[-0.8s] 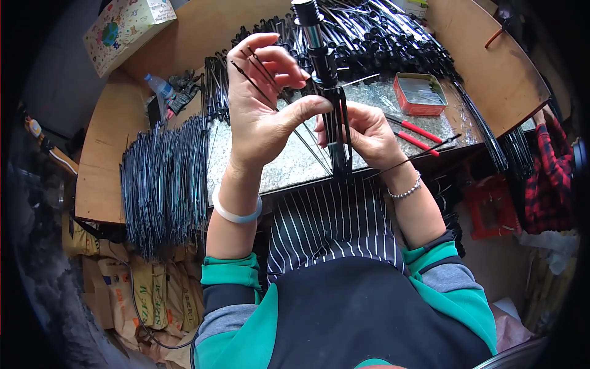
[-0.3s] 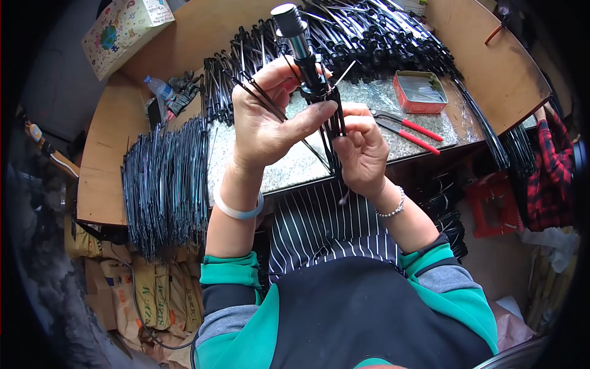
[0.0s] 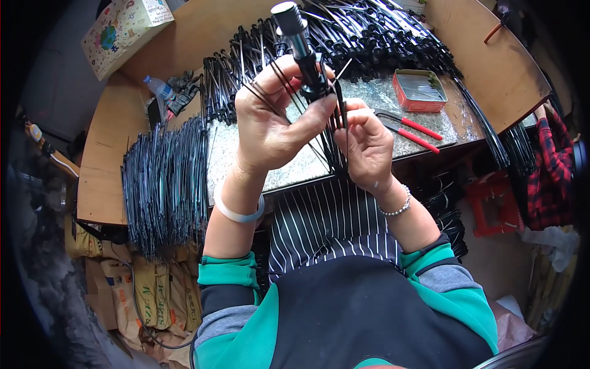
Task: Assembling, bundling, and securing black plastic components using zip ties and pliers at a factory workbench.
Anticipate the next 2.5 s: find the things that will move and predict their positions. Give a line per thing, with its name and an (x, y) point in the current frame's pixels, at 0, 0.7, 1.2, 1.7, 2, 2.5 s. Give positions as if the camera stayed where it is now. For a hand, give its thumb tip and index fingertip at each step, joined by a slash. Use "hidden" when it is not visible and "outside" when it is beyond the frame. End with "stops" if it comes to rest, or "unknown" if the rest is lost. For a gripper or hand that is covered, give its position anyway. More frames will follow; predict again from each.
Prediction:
black folding umbrella frame with ribs: (320, 98) (314, 96) (305, 96) (299, 165) (324, 194) (287, 184)
left hand: (332, 104)/(322, 64) (332, 103)/(307, 49) (329, 93)/(305, 55) (337, 152)/(340, 140) (344, 193)/(343, 167) (310, 172)/(318, 156)
right hand: (334, 135)/(335, 123) (327, 128)/(331, 116) (326, 137)/(337, 121) (331, 205)/(333, 162) (333, 202)/(341, 181) (408, 132)/(414, 124)

